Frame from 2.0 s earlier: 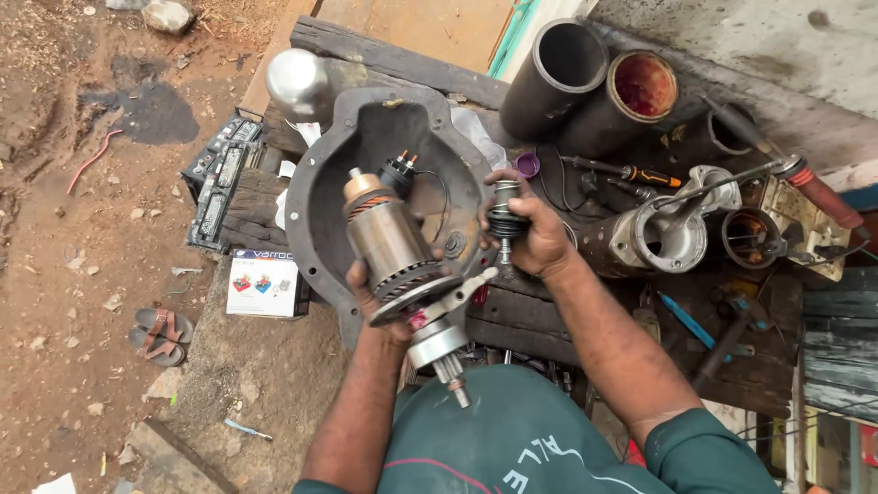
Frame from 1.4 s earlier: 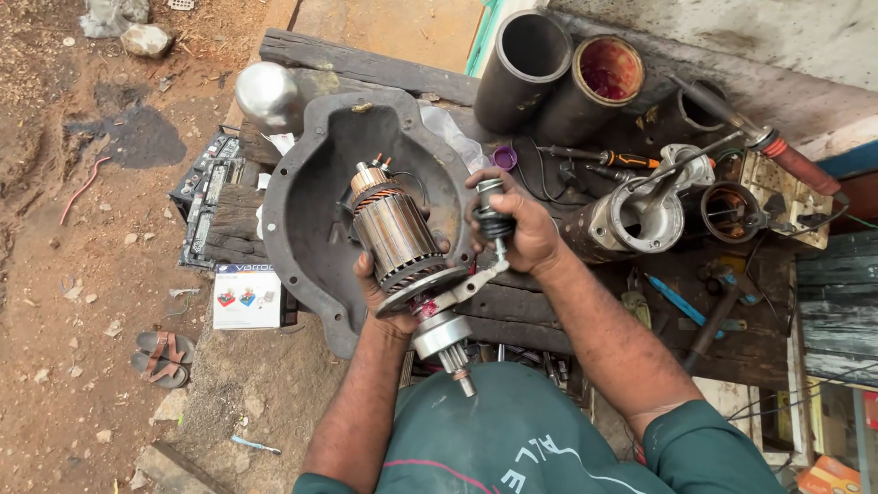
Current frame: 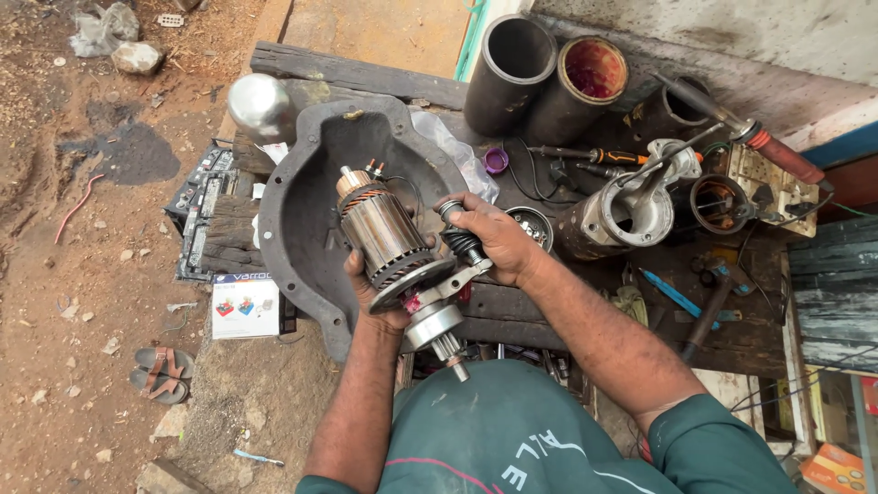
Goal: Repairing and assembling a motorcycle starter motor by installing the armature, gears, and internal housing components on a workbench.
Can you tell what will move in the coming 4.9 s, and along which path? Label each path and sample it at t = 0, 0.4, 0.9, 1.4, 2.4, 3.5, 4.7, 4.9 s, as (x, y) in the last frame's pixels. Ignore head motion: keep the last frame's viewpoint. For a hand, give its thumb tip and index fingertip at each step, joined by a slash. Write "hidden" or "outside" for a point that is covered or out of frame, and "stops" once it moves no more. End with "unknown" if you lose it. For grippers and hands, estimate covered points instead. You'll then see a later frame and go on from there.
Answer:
starter armature with pinion gear: (395, 265) (383, 268) (388, 269) (392, 269) (462, 370) (463, 379) stops
solenoid plunger with rubber boot: (462, 240) (454, 240) (458, 238) (479, 233) (543, 304) stops
blue chisel: (676, 296) (676, 296) (676, 296) (676, 296) (676, 296) (614, 311) (564, 302) (530, 312)
left hand: (354, 253)/(407, 219) (335, 261)/(400, 220) (345, 260)/(408, 229) (345, 262)/(411, 224) (448, 392)/(475, 330) (451, 394)/(449, 350) (449, 387)/(456, 349) (449, 386)/(453, 350)
right hand: (453, 216)/(438, 208) (443, 218)/(425, 208) (447, 216)/(427, 211) (472, 210)/(456, 205) (612, 291)/(618, 283) (611, 315)/(612, 305) (548, 306)/(551, 295) (531, 316)/(530, 307)

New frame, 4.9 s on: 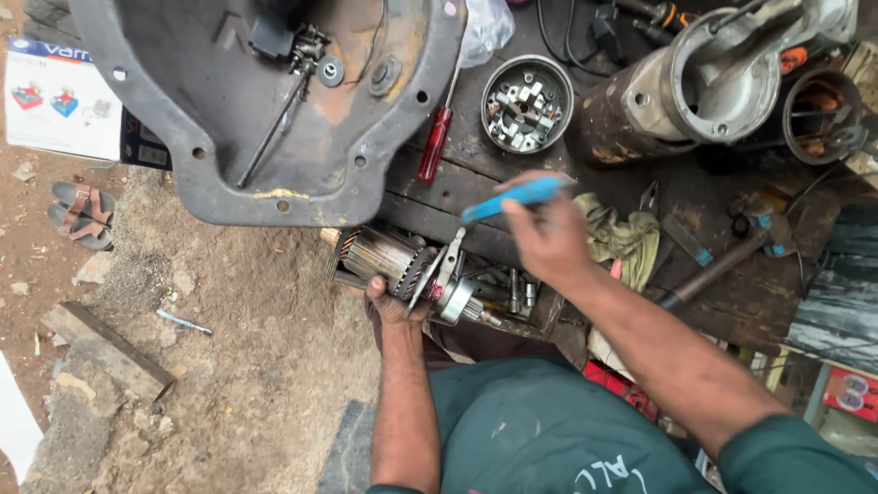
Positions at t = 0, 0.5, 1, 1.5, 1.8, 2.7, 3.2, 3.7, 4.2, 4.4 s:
starter armature with pinion gear: (402, 270) (405, 270) (403, 269) (415, 284) (416, 286) (416, 294) (413, 297) (409, 300) (398, 285) (400, 280)
solenoid plunger with rubber boot: (540, 201) (540, 201) (519, 180) (473, 225) (475, 250) (509, 277) (503, 277) (491, 276) (494, 193) (504, 194)
blue chisel: (516, 198) (668, 188) (707, 187) stops
left hand: (380, 278)/(403, 235) (376, 280)/(401, 235) (374, 279)/(403, 237) (368, 289)/(410, 233) (373, 290)/(419, 234) (373, 299)/(419, 244) (371, 304)/(426, 252) (366, 307)/(415, 252) (366, 293)/(407, 247) (367, 287)/(397, 239)
right hand: (517, 203)/(519, 190) (668, 208)/(677, 186) (506, 198)/(521, 168) (461, 197)/(448, 197) (459, 214)/(444, 213) (483, 250)/(459, 231) (473, 257)/(451, 230) (466, 249)/(447, 228) (488, 210)/(464, 171) (496, 222)/(483, 168)

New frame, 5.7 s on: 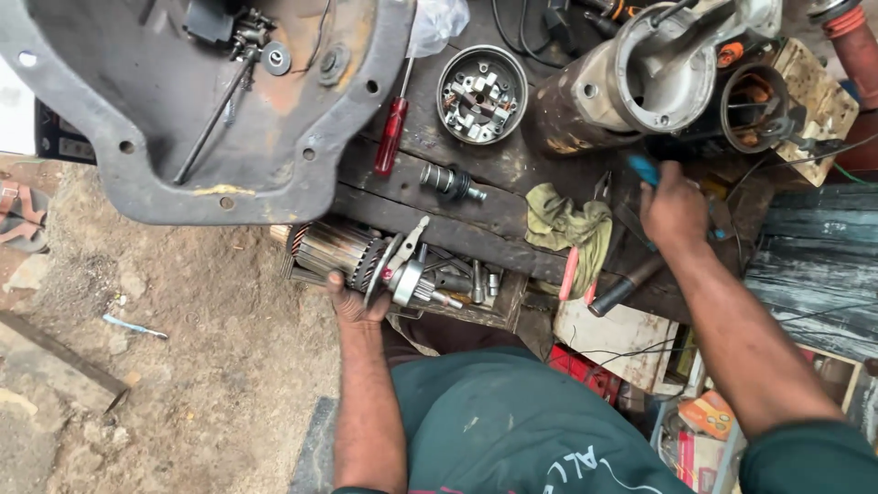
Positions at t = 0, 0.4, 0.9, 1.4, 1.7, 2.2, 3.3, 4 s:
solenoid plunger with rubber boot: (451, 182) (451, 182) (451, 182) (451, 182) (451, 182) (451, 182) (403, 171) (398, 175)
blue chisel: (643, 170) (541, 197) (497, 190) (547, 190) (533, 192) (573, 171) (606, 204) (606, 204)
left hand: (337, 275)/(362, 233) (347, 273)/(366, 239) (355, 263)/(367, 239) (356, 259)/(370, 234) (357, 257)/(371, 233) (355, 258)/(371, 236) (353, 258)/(379, 233) (358, 256)/(383, 234)
right hand: (646, 189)/(666, 171) (521, 204)/(534, 183) (472, 196)/(484, 176) (513, 190)/(529, 172) (515, 198)/(535, 178) (579, 199)/(583, 178) (417, 181)/(412, 156) (420, 174)/(417, 153)

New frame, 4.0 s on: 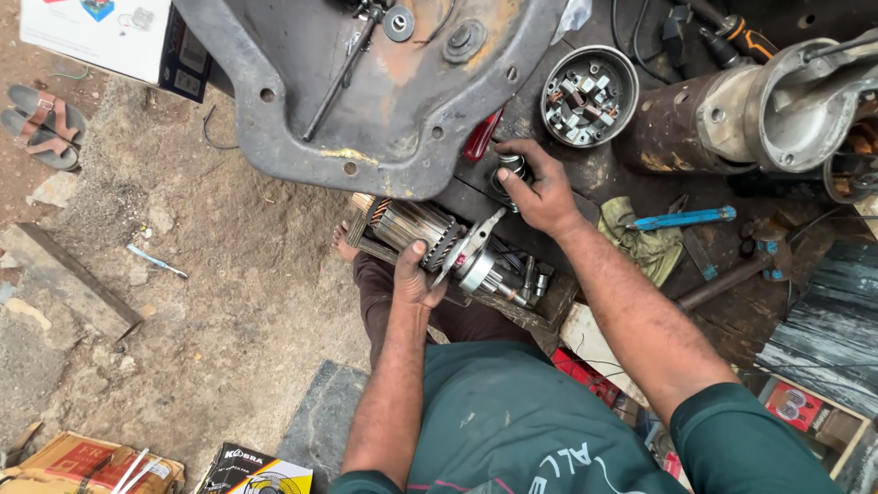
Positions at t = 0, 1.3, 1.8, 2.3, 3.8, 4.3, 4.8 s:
starter armature with pinion gear: (434, 243) (457, 313) (518, 422) (517, 392) outside outside (512, 404)
solenoid plunger with rubber boot: (510, 176) (579, 223) (574, 251) (599, 273) outside outside (694, 271)
left hand: (421, 244)/(444, 225) (416, 296)/(458, 253) (431, 336)/(441, 262) (437, 315)/(462, 267) (571, 407)/(613, 313) (509, 368)/(540, 311) (420, 302)/(456, 267)
right hand: (503, 172)/(502, 149) (597, 187)/(578, 158) (563, 208)/(540, 183) (586, 236)/(555, 205) outside outside/(766, 449) (664, 251)/(661, 195)

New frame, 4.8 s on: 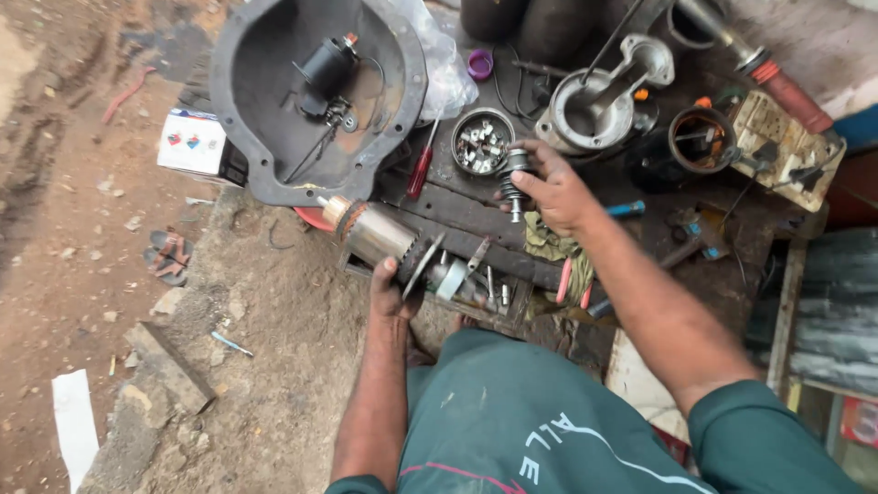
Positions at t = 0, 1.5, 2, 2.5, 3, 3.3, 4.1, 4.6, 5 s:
starter armature with pinion gear: (405, 254) (426, 209) stops
solenoid plunger with rubber boot: (517, 180) (518, 211) stops
olive green rag: (553, 247) (553, 247) (553, 247) (553, 247) (553, 247) (594, 233) (719, 206) stops
red-handled pliers: (575, 277) (575, 277) (575, 277) (575, 277) (575, 277) (575, 277) (579, 246) (584, 255) (647, 240)
small metal fork lever: hidden hidden hidden (471, 280) (475, 266) (478, 274) (513, 278) (512, 274) (522, 267)
left hand: (391, 261)/(419, 245) (414, 204)/(418, 215) (391, 211)/(401, 228) (392, 228)/(395, 238) (485, 284)/(479, 272) (490, 288)/(481, 279) (518, 285)/(510, 281) (513, 278)/(512, 281) (522, 273)/(519, 283)
right hand: (512, 181)/(505, 153) (492, 302)/(492, 288) (457, 295)/(458, 294) (473, 292)/(479, 280) (558, 243)/(577, 229) (612, 241)/(620, 230) (569, 267)/(586, 264) (577, 269)/(579, 269) (631, 291)/(629, 282)

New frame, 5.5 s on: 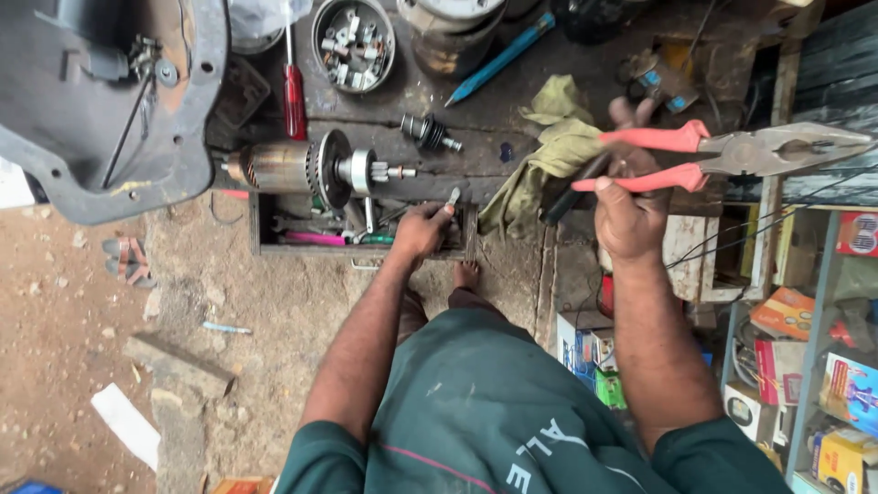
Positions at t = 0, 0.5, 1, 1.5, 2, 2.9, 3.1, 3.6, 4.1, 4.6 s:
solenoid plunger with rubber boot: (429, 133) (429, 133) (429, 133) (429, 133) (429, 133) (457, 234) (476, 246) (500, 277) (529, 308) (527, 295)
red-handled pliers: (711, 154) (574, 217) (488, 216) (529, 194) (549, 120) (546, 132) stops
small metal fork lever: (451, 203) (450, 202) (451, 204) (452, 207) (450, 222) (435, 259) (456, 272) (484, 296) (527, 324) (523, 318)
left hand: (451, 210)/(451, 216) (449, 207)/(451, 211) (451, 207)/(449, 206) (449, 211)/(453, 214) (445, 227)/(453, 232) (427, 272)/(424, 258) (444, 284)/(438, 272) (477, 306)/(470, 297) (508, 335)/(503, 325) (515, 330)/(504, 323)
right hand: (599, 186)/(615, 148) (548, 263)/(543, 248) (501, 253)/(495, 242) (530, 229)/(522, 229) (539, 162)/(559, 143) (463, 203)/(446, 200) (482, 217)/(464, 212) (495, 247)/(485, 247) (528, 279)/(516, 278) (529, 268)/(520, 267)

